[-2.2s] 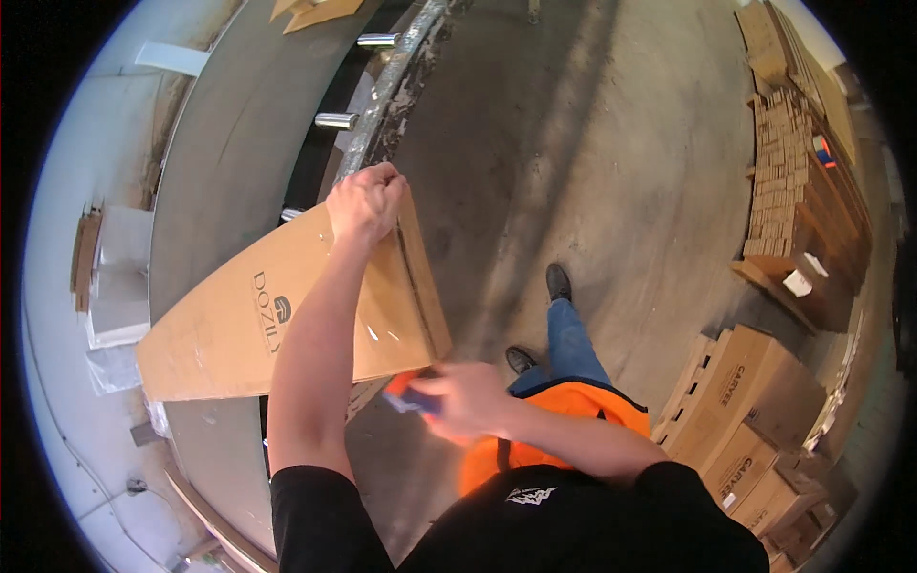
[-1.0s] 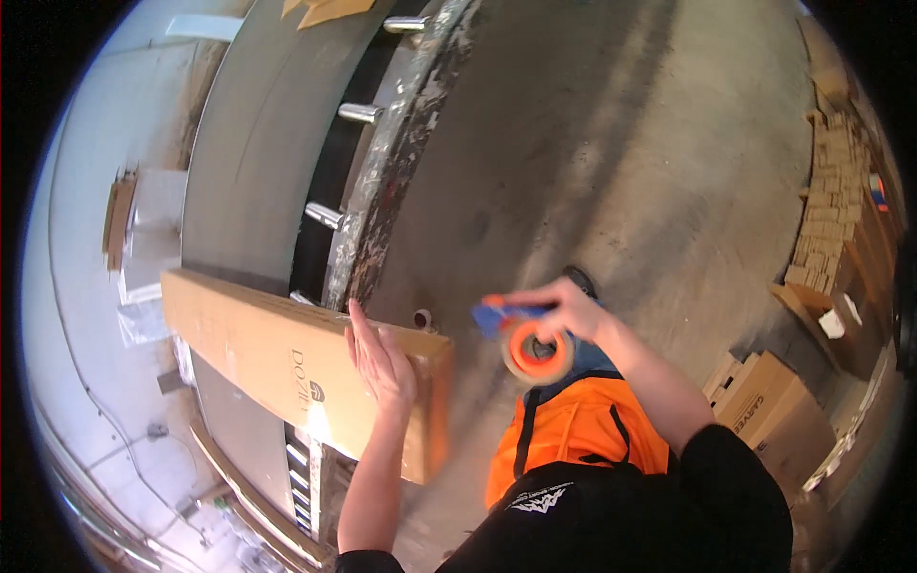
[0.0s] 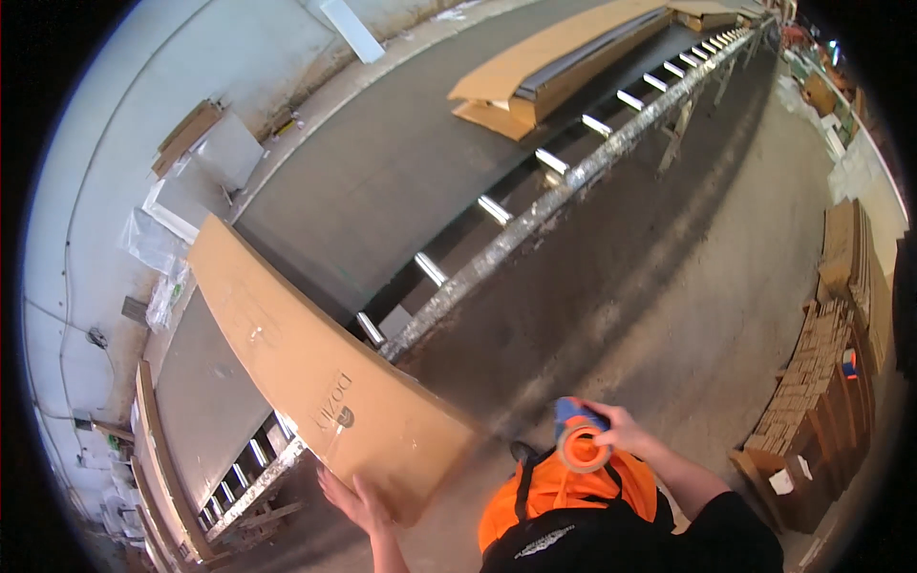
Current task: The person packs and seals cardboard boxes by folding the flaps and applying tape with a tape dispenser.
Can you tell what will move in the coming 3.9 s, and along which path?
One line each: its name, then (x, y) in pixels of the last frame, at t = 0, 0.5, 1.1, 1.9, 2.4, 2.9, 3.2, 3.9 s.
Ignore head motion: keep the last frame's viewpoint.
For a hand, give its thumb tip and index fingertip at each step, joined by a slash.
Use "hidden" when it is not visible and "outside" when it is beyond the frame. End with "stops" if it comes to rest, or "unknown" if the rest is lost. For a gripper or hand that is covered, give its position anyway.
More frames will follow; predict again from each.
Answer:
long DOZILY cardboard box: (308, 365) (332, 280) (273, 316) (285, 345) (279, 424) (267, 454) (267, 442) (270, 419)
blue and orange tape dispenser: (580, 437) (617, 329) (361, 264) (238, 405) stops
left hand: (358, 477)/(324, 468) (448, 291)/(417, 313) (279, 417)/(254, 422) (281, 512)/(297, 522) (261, 500)/(273, 507) (317, 515)/(296, 507) (369, 541)/(333, 519) (372, 538)/(336, 507)
right hand: (593, 445)/(578, 406) (629, 342)/(619, 309) (411, 275)/(391, 235) (263, 407)/(265, 375) (371, 522)/(372, 490) (373, 560)/(356, 523) (395, 521)/(362, 509) (405, 486)/(385, 479)

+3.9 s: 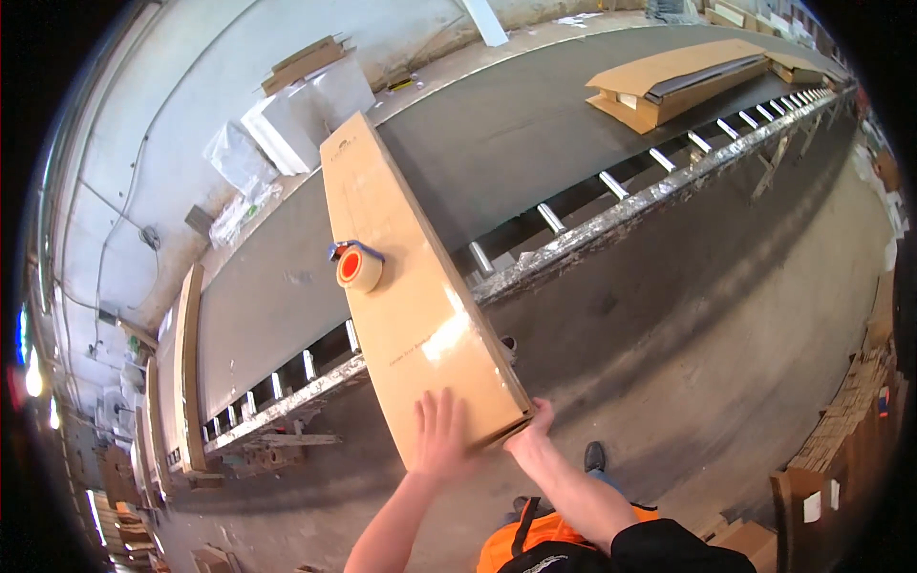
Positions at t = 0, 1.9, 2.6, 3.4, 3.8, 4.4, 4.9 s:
long DOZILY cardboard box: (404, 286) (369, 268) (359, 269) (374, 285) (366, 297) (352, 314) (359, 340)
blue and orange tape dispenser: (357, 266) hidden (377, 378) (524, 443) (525, 337) (421, 454) (362, 457)
left hand: (481, 454)/(457, 401) (497, 386)/(453, 338) (444, 426)/(406, 366) (435, 434)/(407, 376) (419, 444)/(384, 387) (461, 390)/(482, 383) (469, 373)/(480, 372)
right hand: (534, 395)/(509, 387) (506, 398)/(510, 383) (395, 390)/(393, 368) (536, 433)/(535, 409) (534, 331)/(515, 318) (425, 456)/(439, 428) (359, 457)/(378, 444)

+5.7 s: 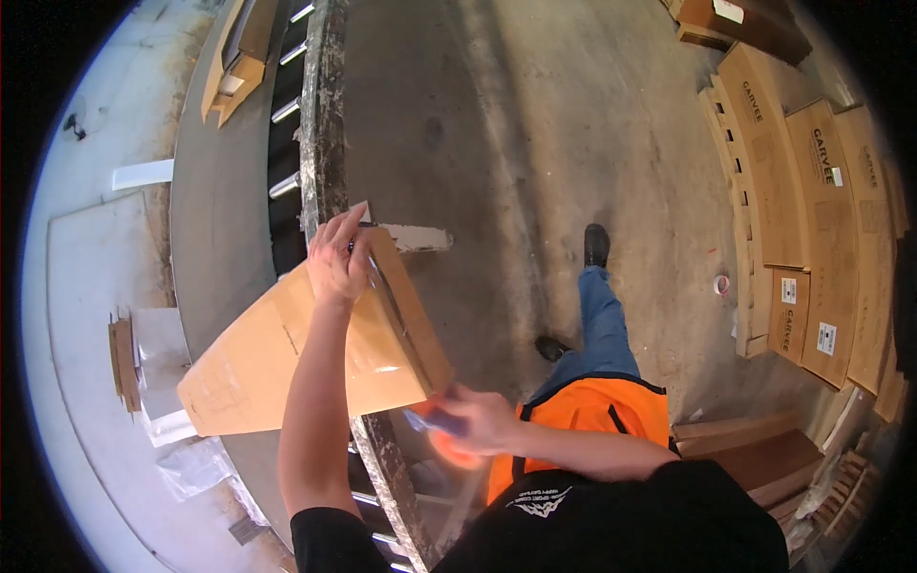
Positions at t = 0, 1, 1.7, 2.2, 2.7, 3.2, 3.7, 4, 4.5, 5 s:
long DOZILY cardboard box: (301, 351) (177, 273) (208, 357) (126, 390) hidden hidden hidden hidden hidden hidden
blue and orange tape dispenser: (447, 433) (427, 246) (470, 275) (289, 319) (485, 64) outside outside outside outside outside
long DOZILY cardboard box: (241, 54) (241, 54) (241, 54) (241, 54) (241, 54) (241, 54) (241, 54) (258, 36) (257, 33) (279, 21)
left hand: (364, 235)/(363, 206) (359, 292)/(329, 276) (435, 392)/(401, 411) (351, 420)/(337, 433) (220, 280)/(209, 281) (325, 34)/(315, 39) (273, 26)/(250, 29) (279, 26)/(257, 33) (277, 28)/(270, 30) (293, 39)/(292, 36)
right hand: (456, 446)/(439, 409) (421, 251)/(398, 280) (486, 264)/(448, 273) (332, 349)/(309, 345) (506, 55)/(491, 50) outside outside outside outside outside

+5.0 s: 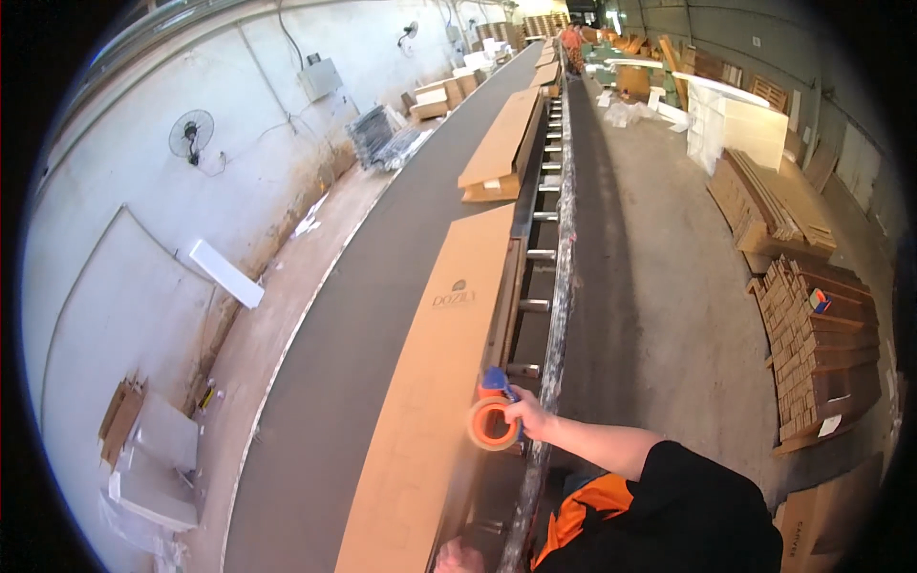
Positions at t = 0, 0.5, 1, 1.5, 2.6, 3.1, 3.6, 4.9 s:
blue and orange tape dispenser: (494, 414) (531, 427) (540, 237) (496, 253) stops
long DOZILY cardboard box: (430, 401) (446, 404) (460, 383) (448, 405) (467, 418) (457, 453) (432, 525) outside
left hand: (462, 550)/(460, 543) (490, 563)/(470, 564) (443, 497)/(397, 518) (416, 465)/(367, 503) (532, 446)/(493, 444) (510, 443)/(483, 440) (506, 439)/(484, 434) outside
right hand: (505, 415)/(491, 398) (547, 425)/(520, 404) (541, 236)/(542, 238) (469, 300)/(458, 276) (528, 369)/(514, 368) (496, 375)/(488, 379) (505, 442)/(498, 436) outside

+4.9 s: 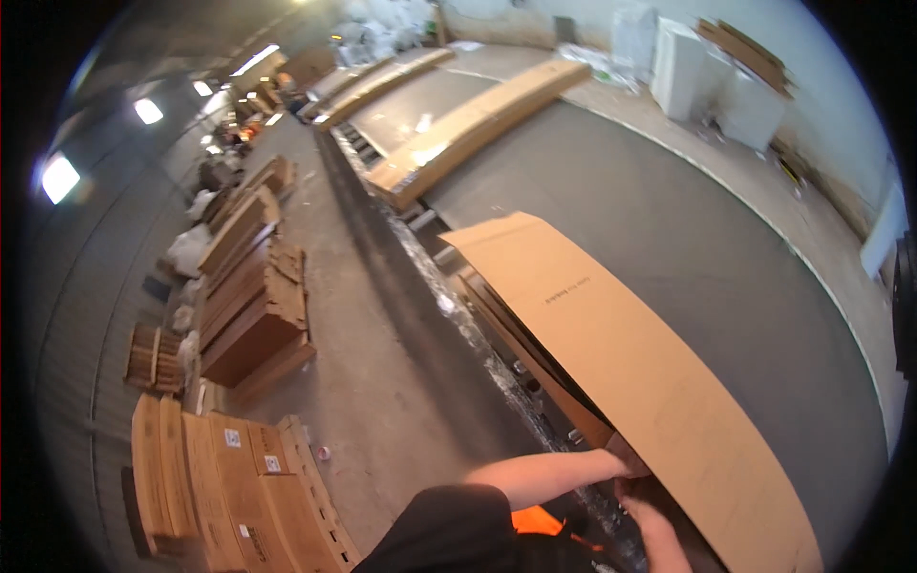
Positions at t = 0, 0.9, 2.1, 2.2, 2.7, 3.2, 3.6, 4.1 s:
long DOZILY cardboard box: (630, 394) (612, 368) (662, 400) (673, 422) (721, 481) (732, 503) (738, 504) (750, 521)
left hand: (664, 462)/(666, 445) (546, 324)/(552, 304) (553, 424)/(565, 403) (574, 427)/(616, 381) (582, 425)/(643, 383) (609, 450)/(667, 418) (654, 517)/(711, 509) (691, 561)/(732, 561)
right hand: (615, 477)/(633, 462) (573, 442)/(596, 428) (594, 447)/(614, 425) (588, 434)/(609, 413) (682, 550)/(723, 543) (680, 572)/(694, 565) (684, 569)/(697, 562) outside

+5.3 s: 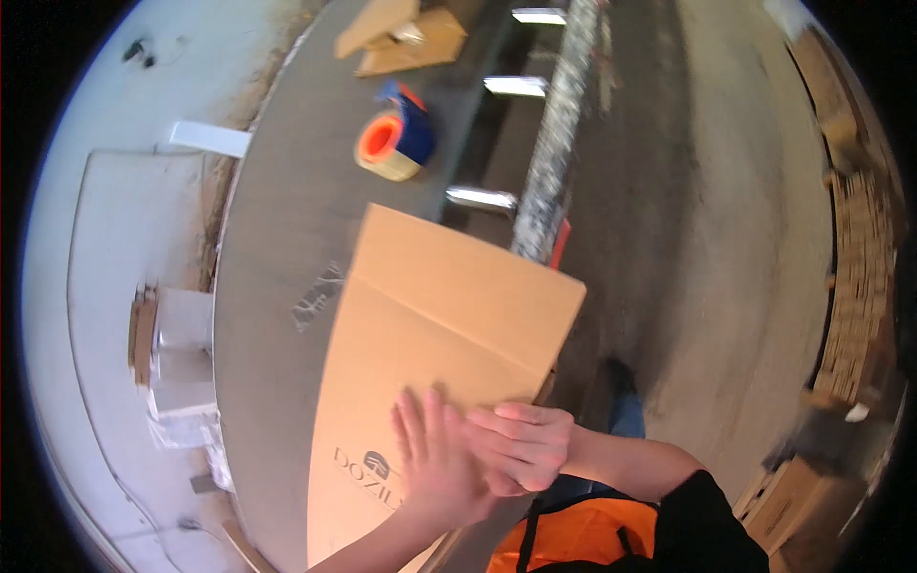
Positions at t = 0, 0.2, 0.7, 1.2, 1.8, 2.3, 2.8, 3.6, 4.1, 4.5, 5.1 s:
blue and orange tape dispenser: (394, 136) (394, 136) (394, 136) (516, 232) (577, 431) (574, 431) (637, 449) (450, 517) (546, 498) (615, 522) outside
long DOZILY cardboard box: (415, 408) (390, 435) (385, 473) (384, 481) (390, 483) (397, 477) (401, 470) (383, 515) (383, 511) (378, 520) (369, 568)
left hand: (492, 471)/(443, 401) (511, 471)/(461, 412) (526, 478)/(497, 419) (519, 460)/(522, 412) (507, 465)/(512, 426) (545, 439)/(490, 379) (503, 465)/(433, 422) (462, 534)/(436, 518) (448, 544)/(426, 525) outside/(378, 563) outside
right hand: (493, 464)/(478, 432) (471, 474)/(441, 417) (396, 191)/(413, 131) (527, 228)/(450, 135) (607, 448)/(579, 412) (593, 456)/(574, 424) (643, 473)/(635, 438) (435, 523)/(416, 495) (521, 518)/(519, 504) (613, 532)/(613, 506) outside

